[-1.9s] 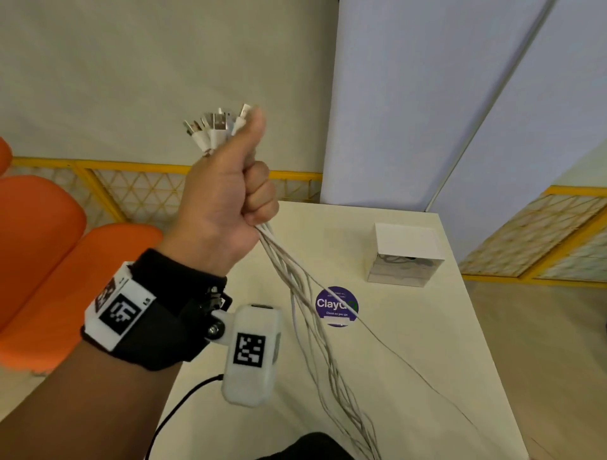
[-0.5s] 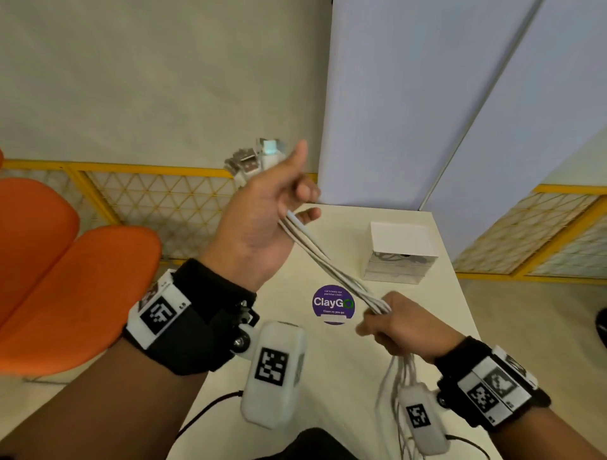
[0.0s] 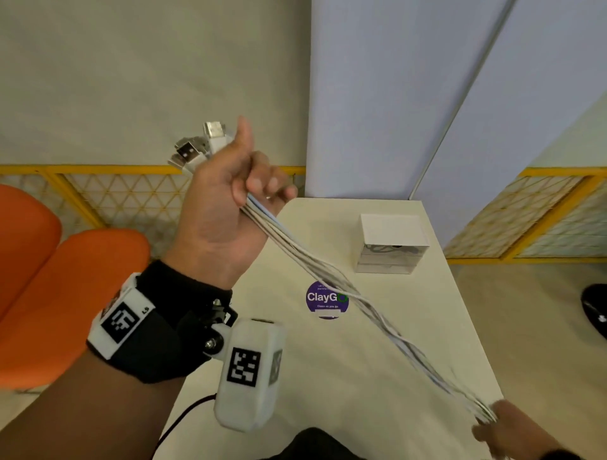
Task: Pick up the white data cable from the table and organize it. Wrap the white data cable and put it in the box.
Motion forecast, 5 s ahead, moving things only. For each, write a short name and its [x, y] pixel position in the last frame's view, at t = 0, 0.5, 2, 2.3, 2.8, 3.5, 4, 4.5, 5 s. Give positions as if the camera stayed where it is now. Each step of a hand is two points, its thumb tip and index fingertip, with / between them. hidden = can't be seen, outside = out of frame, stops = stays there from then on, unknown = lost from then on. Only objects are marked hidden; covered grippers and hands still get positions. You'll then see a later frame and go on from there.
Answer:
bundle of white data cables: [346, 289] [350, 319] [382, 218] [427, 100] [504, 162] [486, 138] [361, 210] [316, 229] [337, 253]
left hand: [245, 123]/[234, 194] [339, 187]/[321, 249] [410, 265]/[391, 211] [433, 140]/[400, 167] [509, 51]/[477, 139] [578, 131]/[508, 148] [433, 155]/[389, 156] [369, 166]/[367, 157] [372, 237]/[368, 244]
right hand: [477, 436]/[497, 441] [457, 420]/[448, 387] [392, 249]/[435, 226] [412, 134]/[492, 91] [479, 12]/[560, 66] [452, 36]/[504, 65] [366, 32]/[367, 60] [258, 24]/[270, 119] [286, 112]/[348, 109]

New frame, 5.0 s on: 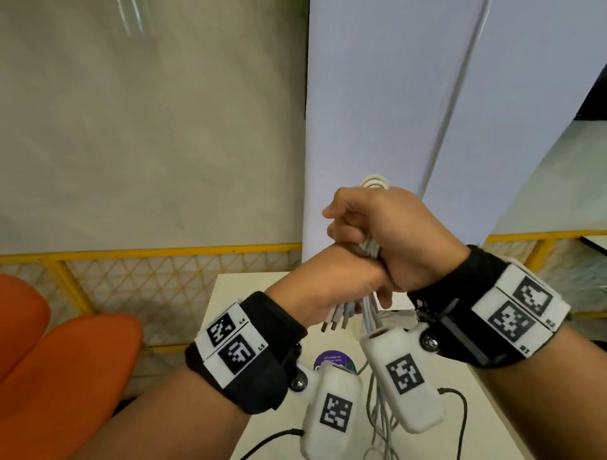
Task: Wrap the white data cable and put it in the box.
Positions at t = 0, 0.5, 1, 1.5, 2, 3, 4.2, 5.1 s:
bundle of white data cables: [368, 304] [409, 301] [423, 286] [385, 277] [378, 269] [406, 293] [401, 330] [397, 312]
left hand: [387, 292]/[387, 296] [405, 284]/[412, 283] [428, 262]/[423, 275] [406, 225]/[387, 264] [396, 219]/[392, 257] [437, 334]/[395, 308] [406, 375]/[394, 365] [428, 335]/[416, 351]
right hand: [327, 214]/[370, 213] [370, 200]/[421, 203] [388, 170]/[428, 194] [378, 311]/[387, 325] [405, 311]/[453, 324] [460, 317]/[505, 301] [406, 356]/[361, 306] [409, 291]/[416, 288]

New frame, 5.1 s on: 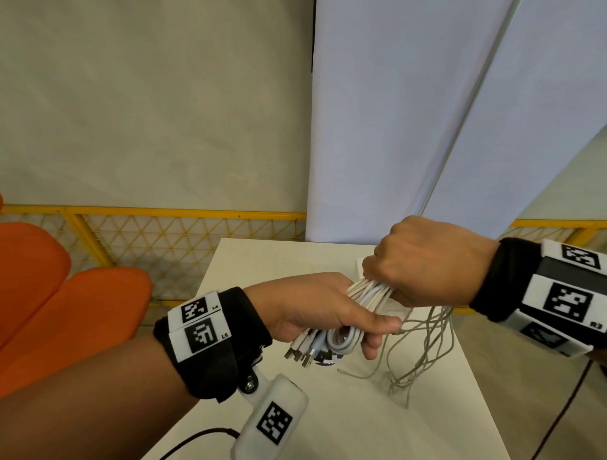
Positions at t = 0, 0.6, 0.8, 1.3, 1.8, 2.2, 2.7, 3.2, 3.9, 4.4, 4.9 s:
bundle of white data cables: [368, 299] [380, 302] [386, 293] [382, 271] [372, 280] [366, 275] [372, 260] [329, 295] [355, 210] [352, 185] [373, 225]
left hand: [396, 328]/[378, 345] [408, 340]/[402, 351] [415, 335]/[405, 336] [415, 299]/[377, 311] [390, 340]/[348, 318] [381, 314]/[341, 313] [391, 299]/[364, 288] [385, 299]/[365, 291] [378, 245]/[345, 235] [388, 141]/[373, 199] [383, 137]/[394, 187]
right hand: [388, 275]/[395, 273] [403, 268]/[410, 270] [430, 266]/[432, 264] [390, 274]/[412, 258] [392, 259]/[417, 251] [388, 249]/[408, 247] [377, 257]/[396, 248] [362, 255]/[389, 249] [384, 199]/[390, 213] [401, 144]/[391, 191] [399, 151]/[360, 172]

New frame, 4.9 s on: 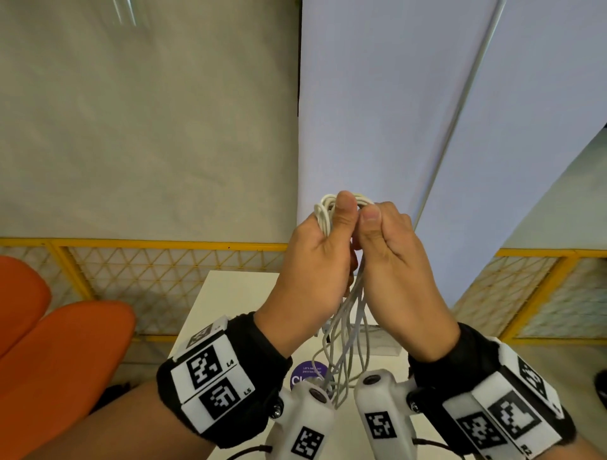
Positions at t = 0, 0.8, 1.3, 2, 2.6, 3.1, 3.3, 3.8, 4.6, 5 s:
bundle of white data cables: [346, 275] [339, 231] [323, 260] [341, 251] [340, 279] [331, 277] [331, 278] [347, 254] [337, 270] [338, 235]
left hand: [351, 195]/[366, 237] [390, 218]/[387, 237] [343, 170]/[345, 221] [378, 178]/[366, 223] [371, 208]/[332, 230] [366, 175]/[330, 213] [373, 168]/[329, 214] [394, 197]/[387, 204] [398, 216]/[356, 231] [386, 235]/[358, 279]
right hand: [368, 205]/[335, 222] [350, 236]/[333, 196] [288, 312]/[302, 289] [319, 290]/[327, 300] [320, 306]/[327, 317] [302, 309]/[323, 318] [286, 306]/[313, 306] [316, 274]/[331, 289] [313, 303]/[323, 310] [308, 297]/[308, 298]

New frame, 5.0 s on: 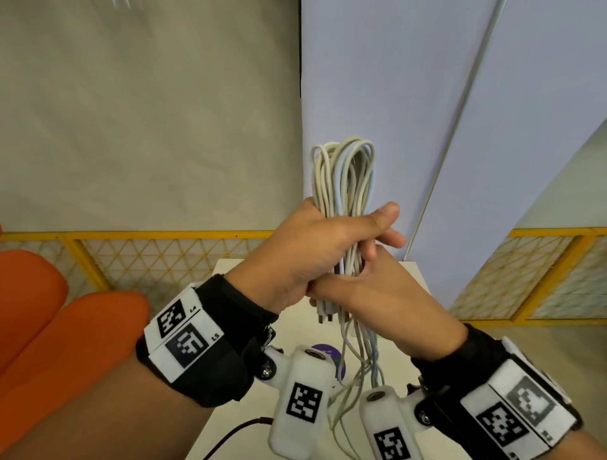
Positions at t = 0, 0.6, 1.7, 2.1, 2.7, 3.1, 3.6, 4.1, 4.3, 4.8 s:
bundle of white data cables: [344, 213] [280, 197] [295, 235] [314, 244] [334, 299] [339, 333] [336, 346] [335, 340] [324, 372] [334, 357]
left hand: [394, 212]/[365, 257] [325, 163]/[291, 193] [334, 187]/[312, 226] [363, 224]/[348, 248] [357, 344]/[339, 338] [357, 379]/[331, 373] [346, 398]/[327, 391] [354, 375]/[331, 374] [357, 379]/[336, 379] [379, 350]/[368, 363]
right hand: [315, 278]/[314, 278] [355, 300]/[404, 323] [301, 308]/[337, 328] [325, 339]/[372, 341] [400, 333]/[433, 325] [395, 331]/[424, 324] [390, 329]/[419, 318] [348, 357]/[322, 282] [346, 358]/[336, 330] [357, 308]/[366, 303]

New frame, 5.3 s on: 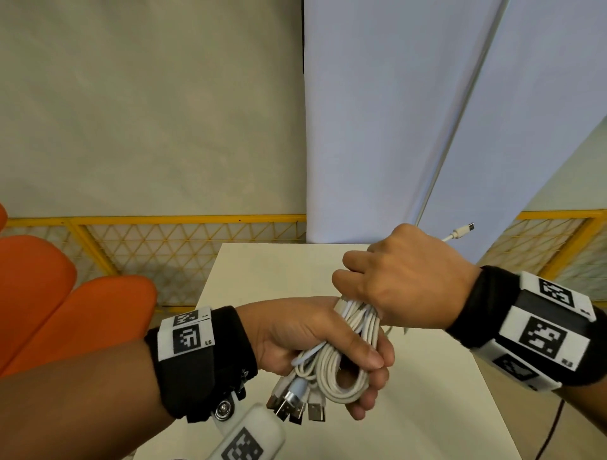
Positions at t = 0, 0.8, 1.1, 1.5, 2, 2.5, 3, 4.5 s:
bundle of white data cables: [348, 334] [348, 314] [345, 306] [343, 312] [334, 312] [293, 346] [303, 335] [311, 264]
left hand: [379, 363]/[394, 365] [379, 366]/[350, 361] [360, 363]/[336, 351] [357, 381]/[334, 368] [341, 378]/[323, 370] [364, 339]/[334, 324] [369, 338]/[354, 332] [328, 187]/[325, 237]
right hand: [362, 282]/[371, 285] [372, 268]/[374, 269] [373, 259]/[369, 265] [385, 272]/[381, 269] [380, 282]/[371, 268] [357, 293]/[360, 280] [360, 288]/[358, 276] [343, 203]/[346, 246]

